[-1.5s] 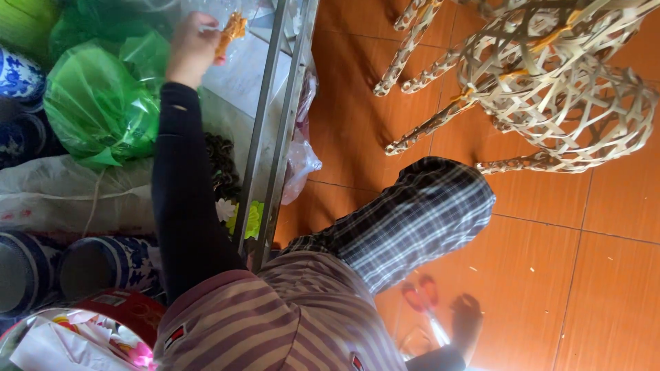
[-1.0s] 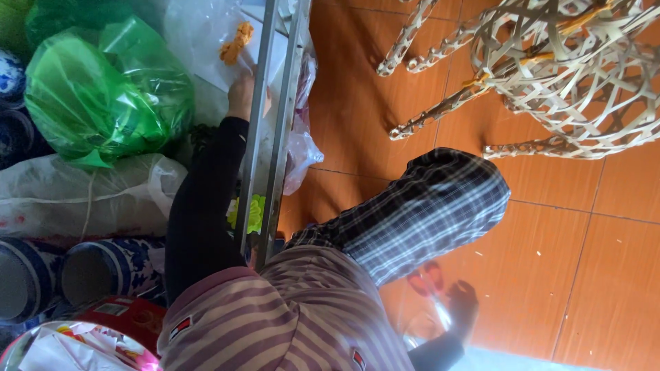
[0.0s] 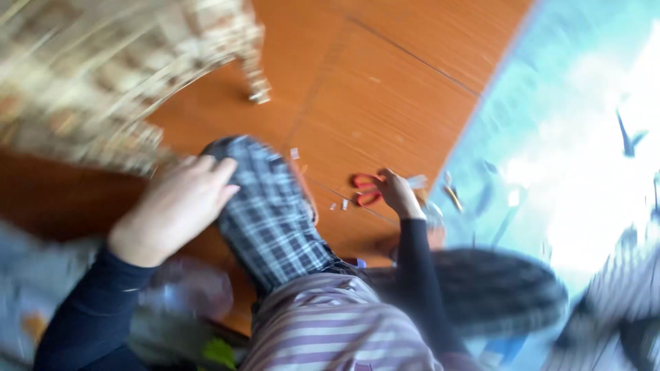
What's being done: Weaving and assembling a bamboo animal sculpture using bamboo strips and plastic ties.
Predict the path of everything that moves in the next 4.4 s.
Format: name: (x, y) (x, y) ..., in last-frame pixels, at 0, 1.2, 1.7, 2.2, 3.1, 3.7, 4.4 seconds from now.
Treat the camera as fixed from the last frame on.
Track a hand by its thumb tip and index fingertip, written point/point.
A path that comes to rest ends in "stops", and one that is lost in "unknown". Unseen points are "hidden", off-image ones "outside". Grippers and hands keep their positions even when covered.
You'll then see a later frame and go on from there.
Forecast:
red-handled scissors: (379, 188) (379, 188) (379, 188) (379, 188) (427, 190) (450, 187) (472, 179)
long thin bamboo strip: hidden (505, 245) (486, 219) (565, 176) (452, 79) (419, 90) (409, 92)
left hand: (234, 190)/(225, 173) (351, 115)/(357, 100) (364, 105)/(369, 90) (525, 166)/(542, 166) (520, 71)/(522, 64) (517, 72)/(522, 66) (504, 82)/(502, 80)
right hand: (376, 179)/(380, 172) (372, 300)/(368, 302) (459, 299)/(460, 299) (630, 280)/(632, 274) (424, 200)/(434, 197) (443, 182)/(456, 187) (464, 178)/(465, 174)

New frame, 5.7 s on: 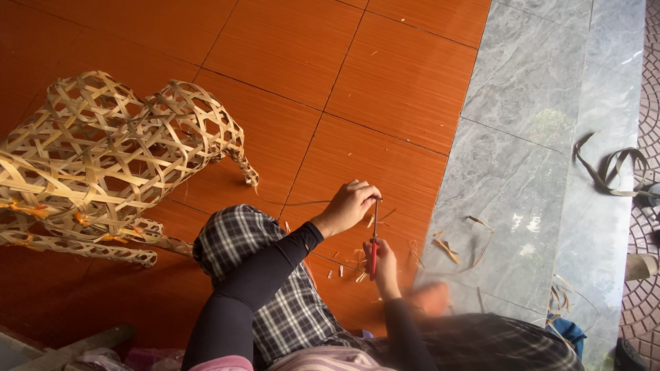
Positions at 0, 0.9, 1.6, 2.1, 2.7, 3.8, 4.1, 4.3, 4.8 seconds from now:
long thin bamboo strip: (322, 202) (358, 194) (314, 175) (324, 195) (322, 245) (358, 202) (332, 176) (326, 160) (340, 152)
left hand: (375, 200)/(377, 199) (347, 162)/(350, 161) (210, 114)/(215, 116) (239, 112)/(246, 107) (304, 136)/(310, 128) (378, 205)/(379, 202) (339, 156)/(342, 157) (325, 146)/(326, 145) (300, 143)/(300, 142)
right hand: (365, 242)/(366, 242) (358, 241)/(357, 226) (408, 236)/(404, 232) (430, 233)/(433, 228) (423, 231)/(426, 226) (411, 209)/(411, 207) (381, 252)/(392, 252) (376, 257)/(390, 250) (363, 238)/(361, 240)

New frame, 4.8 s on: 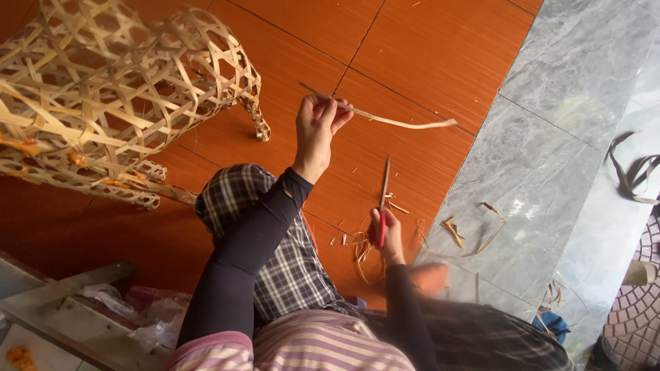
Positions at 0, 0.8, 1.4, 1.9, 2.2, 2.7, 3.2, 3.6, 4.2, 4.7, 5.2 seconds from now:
red-handled scissors: (383, 208) (391, 191) (389, 189) (382, 197) (418, 220) (429, 226) (455, 168) (455, 168) (415, 196) (404, 193) (398, 196)
long thin bamboo strip: (377, 117) (405, 167) (404, 170) (433, 224) (433, 224) (441, 227) (537, 147) (524, 142) (502, 112) (500, 143) (483, 152)
short bamboo strip pieces: hidden hidden hidden (361, 133) (379, 138) (389, 156) (396, 175) (390, 181) (392, 146) (379, 166) hidden
left hand: (333, 100)/(333, 99) (370, 144)/(370, 145) (365, 144)/(365, 145) (364, 132)/(363, 131) (381, 137)/(383, 136) (389, 159)/(394, 157) (391, 181)/(395, 180) (390, 187)/(394, 183) (380, 153)/(386, 150) (383, 167)/(387, 166) (377, 172)/(380, 172)
right hand: (375, 211)/(371, 213) (382, 192)/(377, 190) (374, 201)/(376, 193) (374, 200)/(380, 199) (415, 224)/(418, 225) (420, 225)/(430, 228) (427, 172)/(442, 168) (426, 171)/(440, 165) (408, 197)/(405, 197) (396, 198)/(393, 193) (387, 205)/(388, 200)

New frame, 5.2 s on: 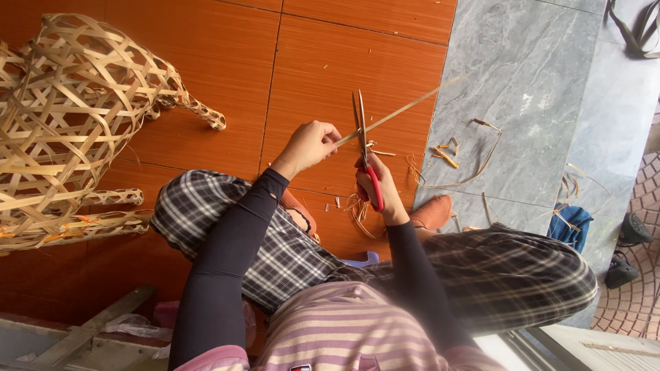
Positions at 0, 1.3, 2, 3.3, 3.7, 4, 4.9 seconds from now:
red-handled scissors: (366, 160) (362, 127) (372, 117) (371, 150) (370, 152) (366, 153) (362, 159)
long thin bamboo strip: (394, 113) (381, 98) (370, 82) (385, 125) (384, 130) (377, 134) (349, 165)
short bamboo strip pieces: hidden (314, 93) (340, 113) (348, 127) (350, 128) (348, 129) (353, 159)
left hand: (335, 143)/(340, 141) (316, 104)/(326, 104) (345, 114)/(354, 111) (349, 132)/(355, 130) (346, 134)/(353, 132) (342, 137)/(347, 136) (352, 137)/(336, 133)
right hand: (357, 173)/(357, 168) (363, 129)/(367, 129) (352, 135)/(374, 113) (366, 156)/(357, 152) (364, 158)/(358, 155) (360, 158)/(357, 162) (352, 166)/(355, 161)

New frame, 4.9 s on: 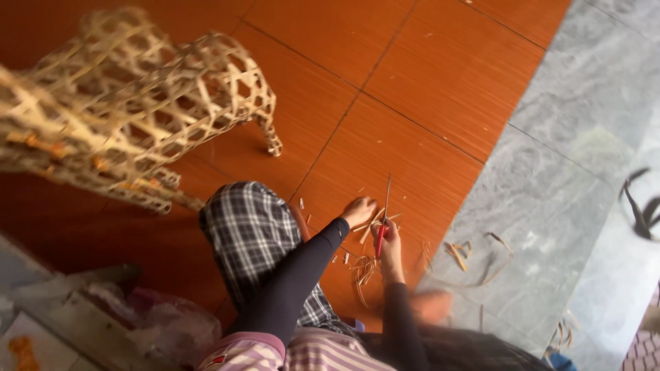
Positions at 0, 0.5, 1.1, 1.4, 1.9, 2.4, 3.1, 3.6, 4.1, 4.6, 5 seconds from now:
red-handled scissors: (384, 222) (320, 214) (316, 235) (343, 252) stops
woven bamboo animal sculpture: (144, 118) (144, 118) (144, 118) (144, 118) (144, 118) (225, 55) (425, 87) (457, 109) (454, 126) (448, 128) (444, 126)
short bamboo stick: hidden hidden (381, 223) (381, 223) (389, 224) (381, 230) (418, 209) (429, 190) (425, 178) (422, 176) (422, 172)
left hand: (379, 199)/(367, 189) (361, 201)/(344, 179) (183, 175)/(183, 166) (180, 152)/(171, 140) (181, 142)/(178, 132) (231, 87)/(218, 72) (403, 91)/(389, 81) (418, 117)/(417, 110) (427, 145)/(424, 137) (427, 155)/(414, 147) (429, 153)/(404, 152)
right hand: (373, 224)/(376, 221) (352, 216)/(354, 208) (338, 237)/(338, 238) (375, 227)/(373, 228) (379, 224)/(379, 225) (378, 233)/(374, 234) (427, 226)/(427, 227) (432, 220)/(437, 213) (436, 211)/(440, 189) (435, 211)/(438, 189) (434, 209)/(435, 187)

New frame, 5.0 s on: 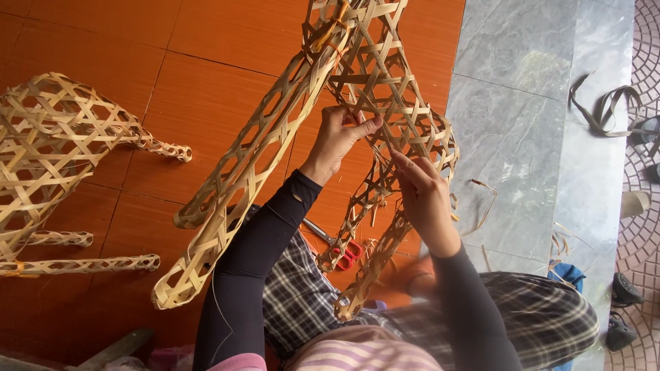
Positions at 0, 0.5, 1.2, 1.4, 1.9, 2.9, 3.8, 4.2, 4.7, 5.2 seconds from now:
short bamboo stick: (379, 142) (379, 140) (380, 127) (373, 113) (368, 111) hidden hidden hidden hidden hidden
left hand: (379, 121)/(356, 130) (375, 125)/(361, 136) (364, 110)/(365, 145) (361, 111)/(366, 145) (359, 114)/(364, 148) (364, 127)/(358, 151) (362, 121)/(349, 151) (363, 120)/(354, 149) (370, 139)/(365, 153) (354, 109)/(359, 139)
right hand: (401, 171)/(394, 150) (398, 165)/(391, 146) (388, 148)/(390, 146) (388, 146)/(389, 142) (385, 150)/(387, 137) (367, 113)/(370, 110) (362, 107)/(363, 90) (361, 107)/(359, 92) (364, 105)/(364, 88) (392, 107)/(392, 100)

